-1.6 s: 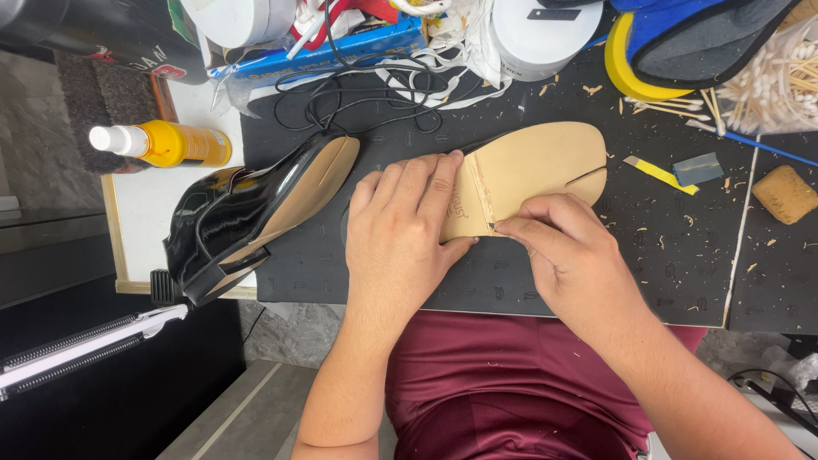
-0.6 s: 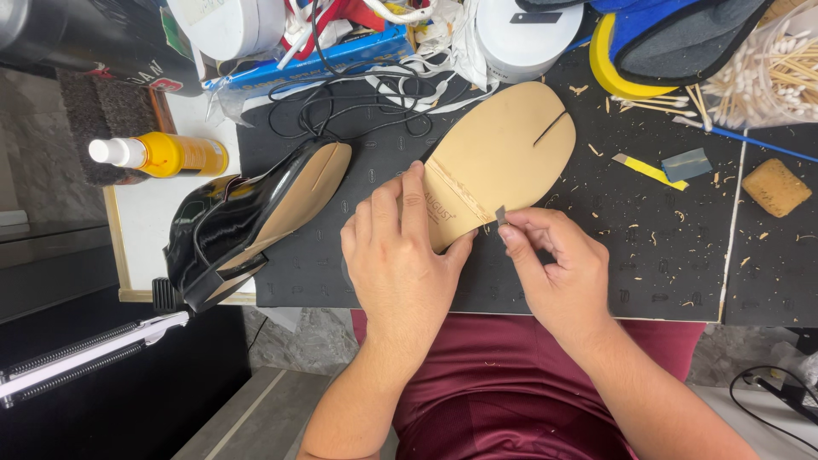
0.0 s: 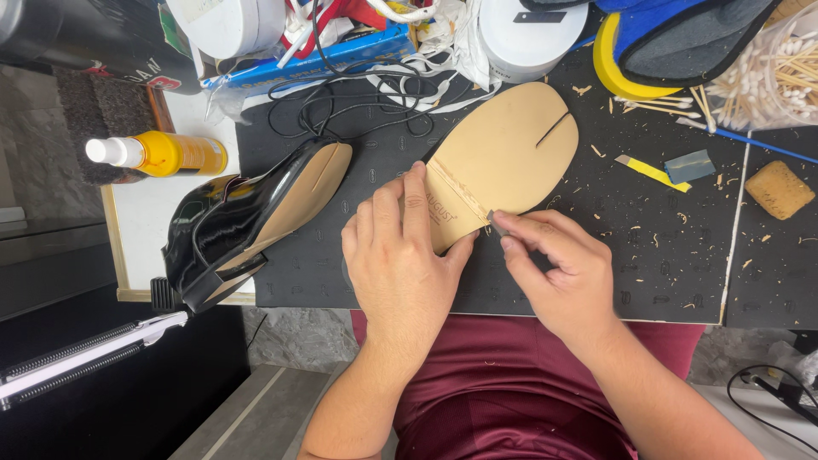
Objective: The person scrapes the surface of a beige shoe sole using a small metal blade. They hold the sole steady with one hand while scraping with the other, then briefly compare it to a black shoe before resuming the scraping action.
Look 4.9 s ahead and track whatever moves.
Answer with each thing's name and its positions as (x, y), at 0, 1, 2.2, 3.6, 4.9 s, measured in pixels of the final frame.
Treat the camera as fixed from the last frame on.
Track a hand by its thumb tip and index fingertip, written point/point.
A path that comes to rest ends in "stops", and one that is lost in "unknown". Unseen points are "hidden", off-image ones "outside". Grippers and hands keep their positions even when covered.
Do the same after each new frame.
small metal blade: (496, 224) (498, 221) (487, 212) stops

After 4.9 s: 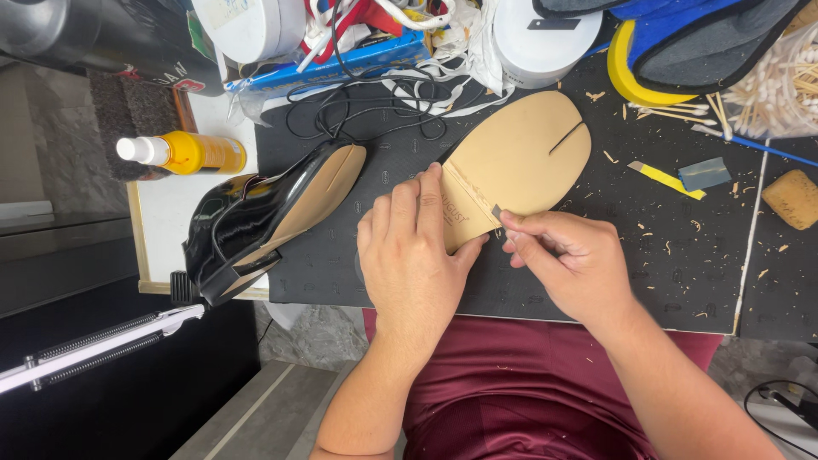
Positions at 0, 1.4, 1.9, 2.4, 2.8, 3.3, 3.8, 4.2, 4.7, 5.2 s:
small metal blade: (497, 213) (498, 218) (497, 221) (500, 220) (501, 218) (499, 220) (494, 219) (519, 226) (509, 221) (503, 214)
right hand: (516, 237)/(504, 219) (517, 240)/(506, 225) (518, 240)/(506, 226) (516, 243)/(506, 223) (515, 239)/(506, 222) (518, 242)/(507, 226) (513, 241)/(502, 223) (533, 242)/(526, 221) (521, 242)/(514, 221) (517, 237)/(506, 217)

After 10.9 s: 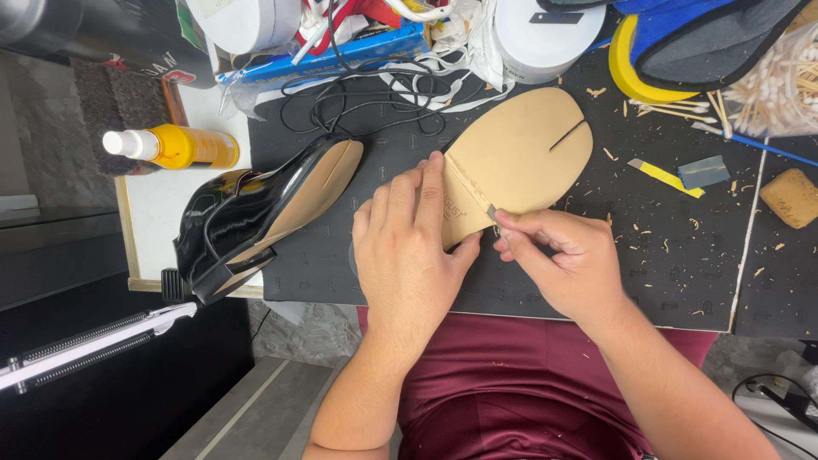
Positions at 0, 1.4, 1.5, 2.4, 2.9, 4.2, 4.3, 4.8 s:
split-toe shoe with light beige sole: (492, 171) (499, 205) (504, 209) (486, 222) (482, 230) (488, 194) stops
small metal blade: (492, 212) (509, 178) (505, 165) (544, 153) (558, 162) (471, 151) stops
left hand: (473, 241)/(433, 151) (472, 257)/(452, 159) (477, 255)/(464, 159) (445, 251)/(466, 167) (439, 248)/(465, 169) (478, 250)/(430, 169) stops
right hand: (509, 234)/(498, 218) (529, 189)/(518, 177) (526, 178)/(515, 164) (558, 162)/(558, 153) (566, 175)/(565, 167) (489, 161)/(483, 148) stops

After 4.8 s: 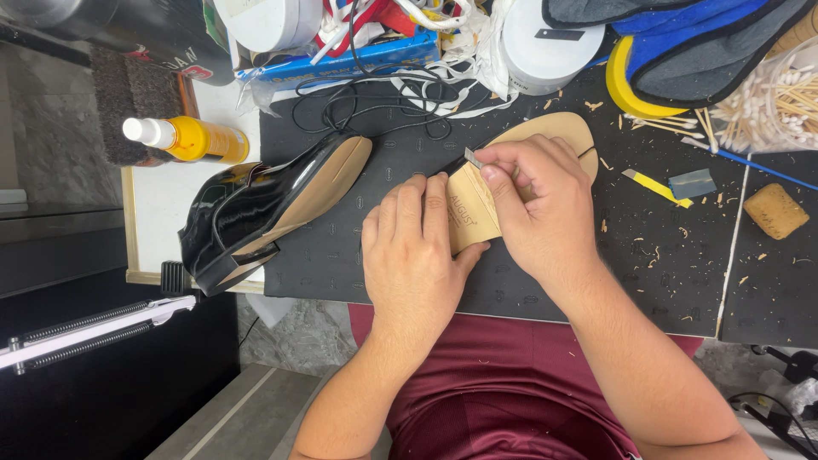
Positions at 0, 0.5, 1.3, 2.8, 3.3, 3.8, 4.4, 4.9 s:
split-toe shoe with light beige sole: (488, 197) (486, 199) (484, 198) (485, 199) (502, 205) stops
small metal blade: (473, 158) (470, 161) (470, 163) (476, 177) (489, 160) (490, 159) (489, 162) (489, 183)
left hand: (480, 250)/(438, 174) (479, 249)/(440, 175) (479, 251)/(441, 175) (479, 249)/(441, 173) (470, 252)/(459, 166) stops
right hand: (490, 171)/(485, 159) (486, 171)/(480, 161) (486, 174)/(481, 164) (495, 184)/(490, 174) (510, 167)/(500, 155) (514, 164)/(501, 154) (514, 170)/(499, 160) (514, 190)/(499, 180)

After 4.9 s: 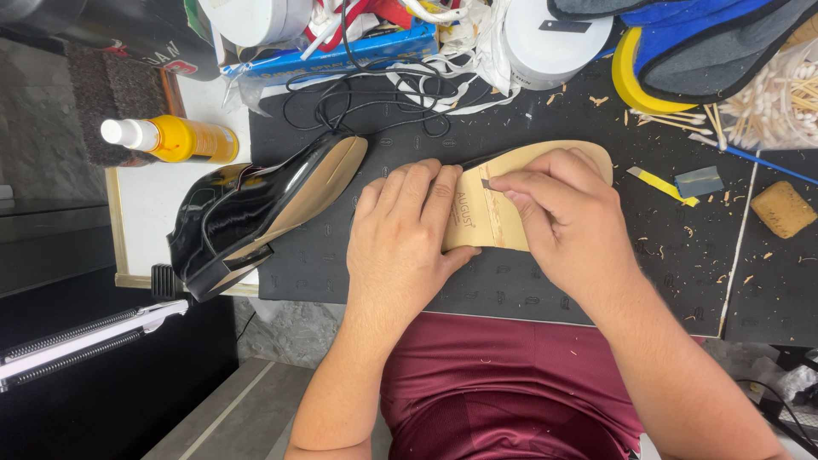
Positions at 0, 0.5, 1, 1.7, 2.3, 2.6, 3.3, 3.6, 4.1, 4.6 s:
small metal blade: (488, 184) (487, 162) (490, 170) (490, 169) (491, 199) (493, 165) (487, 166) (493, 171) (489, 163) (487, 163)
right hand: (514, 191)/(499, 180) (509, 170)/(494, 157) (516, 183)/(498, 168) (512, 176)/(498, 163) (515, 211)/(500, 198) (514, 174)/(505, 160) (511, 173)/(495, 164) (514, 177)/(503, 168) (511, 169)/(500, 158) (511, 174)/(495, 164)

